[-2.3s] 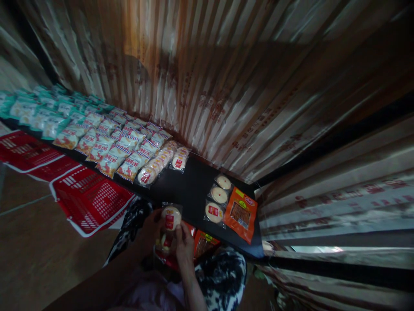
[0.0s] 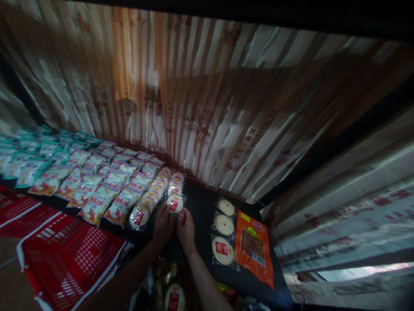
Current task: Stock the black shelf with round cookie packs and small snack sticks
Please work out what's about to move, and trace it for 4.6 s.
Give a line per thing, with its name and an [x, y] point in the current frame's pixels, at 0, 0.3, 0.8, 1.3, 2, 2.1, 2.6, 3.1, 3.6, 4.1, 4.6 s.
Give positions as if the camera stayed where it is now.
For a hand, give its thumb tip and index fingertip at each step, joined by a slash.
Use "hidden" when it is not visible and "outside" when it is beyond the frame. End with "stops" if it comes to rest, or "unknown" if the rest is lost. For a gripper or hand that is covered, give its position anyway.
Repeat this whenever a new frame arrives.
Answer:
round cookie pack with red label: [174, 205] [175, 200] [174, 197] stops
left hand: [169, 216]/[170, 206] [169, 212]/[171, 201] [169, 212]/[171, 200] [170, 210]/[171, 199] [172, 210]/[173, 200] [172, 210]/[173, 200] [170, 210]/[174, 198] [171, 210]/[174, 198] [171, 211]/[174, 200] [174, 215]/[178, 210] [174, 245]/[179, 234]
right hand: [181, 216]/[181, 208] [182, 211]/[180, 203] [182, 208]/[180, 201] [180, 204]/[179, 196] [179, 203]/[179, 196] [180, 203]/[179, 196] [184, 194]/[183, 190] [182, 191]/[182, 188] [182, 199]/[184, 194] [180, 220]/[177, 212] [183, 247]/[177, 236]

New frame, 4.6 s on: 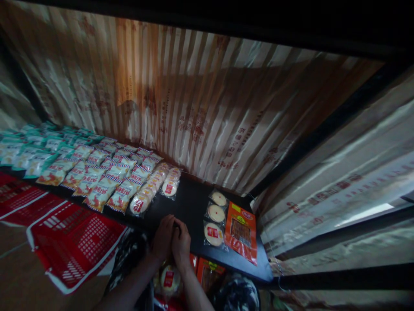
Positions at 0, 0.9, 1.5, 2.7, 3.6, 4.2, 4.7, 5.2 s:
left hand: [170, 230]/[175, 220] [164, 276]/[171, 269] [162, 277]/[168, 271] [170, 281]/[169, 275] [170, 276]/[169, 272] [158, 272]/[159, 268] [157, 272]/[160, 271] [164, 272]/[164, 275]
right hand: [178, 230]/[173, 221] [180, 286]/[175, 276] [179, 285]/[180, 267] [180, 287]/[180, 272] [170, 291]/[170, 274] [173, 289]/[171, 279] [176, 287]/[173, 280] [175, 285]/[170, 285]

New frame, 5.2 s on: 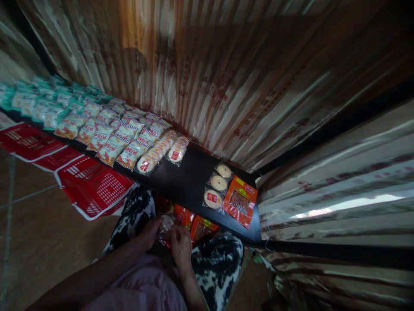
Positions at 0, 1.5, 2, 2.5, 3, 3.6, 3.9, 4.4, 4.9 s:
round cookie pack with red label: [166, 226] [169, 225] [169, 223] [169, 220] [170, 207] [171, 187] [172, 180] [174, 172] [175, 163]
left hand: [166, 219]/[166, 222] [164, 225]/[166, 222] [163, 224]/[165, 221] [163, 218]/[165, 216] [164, 203]/[167, 202] [164, 186]/[167, 183] [166, 181]/[170, 179] [167, 178]/[172, 171] [168, 173]/[172, 164]
right hand: [174, 229]/[171, 229] [179, 227]/[173, 224] [177, 228]/[173, 221] [176, 225]/[172, 221] [175, 214]/[173, 211] [175, 194]/[173, 192] [176, 185]/[174, 186] [180, 177]/[177, 177] [181, 169]/[178, 168]

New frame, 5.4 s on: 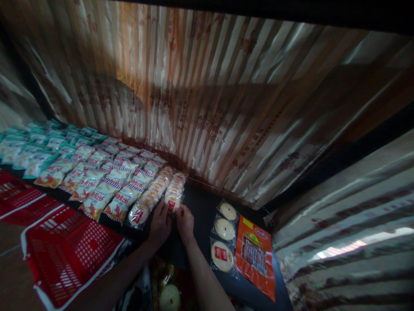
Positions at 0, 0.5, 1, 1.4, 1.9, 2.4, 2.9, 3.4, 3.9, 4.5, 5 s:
white snack bag with striped edge: [96, 201] [96, 201] [96, 201] [96, 201] [96, 201] [96, 201] [96, 201] [96, 201] [96, 201] [96, 201] [102, 191]
left hand: [165, 217]/[168, 204] [166, 217]/[170, 202] [166, 217]/[170, 202] [166, 216]/[171, 202] [167, 214]/[171, 202] [167, 215]/[172, 202] [165, 216]/[172, 201] [166, 215]/[172, 202] [145, 215]/[148, 202] [101, 208]/[91, 195] [104, 198]/[98, 186]
right hand: [179, 210]/[176, 207] [179, 208]/[178, 204] [177, 208]/[177, 203] [183, 202]/[184, 197] [180, 197]/[183, 191] [182, 192]/[183, 188] [187, 183]/[186, 182] [185, 196]/[188, 192] [168, 220]/[174, 208] [165, 220]/[171, 211] [132, 218]/[131, 203]

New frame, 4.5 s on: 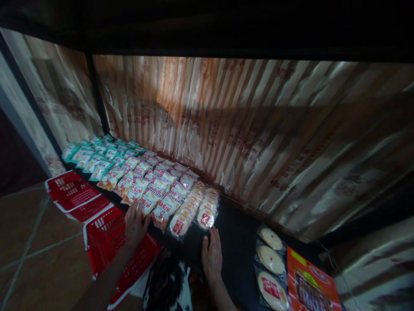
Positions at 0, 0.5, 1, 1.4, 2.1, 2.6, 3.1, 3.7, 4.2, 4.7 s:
white snack bag with striped edge: [147, 204] [150, 199] [152, 196] [153, 195] [153, 195] [153, 195] [153, 194] [154, 193] [154, 195] [150, 198]
left hand: [149, 215]/[143, 202] [151, 206]/[148, 195] [152, 208]/[149, 196] [154, 206]/[152, 195] [155, 207]/[152, 195] [152, 209]/[150, 196] [152, 208]/[149, 196] [154, 210]/[149, 197] [156, 211]/[152, 197] [161, 229]/[155, 215]
right hand: [206, 238]/[209, 229] [177, 229]/[176, 215] [166, 223]/[164, 211] [167, 223]/[164, 213] [165, 224]/[164, 218] [162, 224]/[162, 216] [167, 224]/[164, 220] [167, 226]/[163, 221] [170, 232]/[166, 221] [193, 256]/[189, 243]

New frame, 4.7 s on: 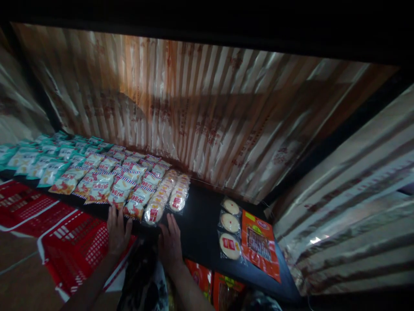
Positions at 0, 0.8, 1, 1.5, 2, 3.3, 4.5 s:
left hand: [131, 220]/[122, 207] [176, 292]/[182, 278] [177, 298]/[184, 280] outside/[190, 291] outside/[190, 291] [176, 289]/[178, 288] [175, 293]/[178, 283]
right hand: [164, 236]/[160, 226] [199, 297]/[191, 283] [197, 300]/[190, 288] [198, 300]/[192, 286] [199, 296]/[194, 292] unknown

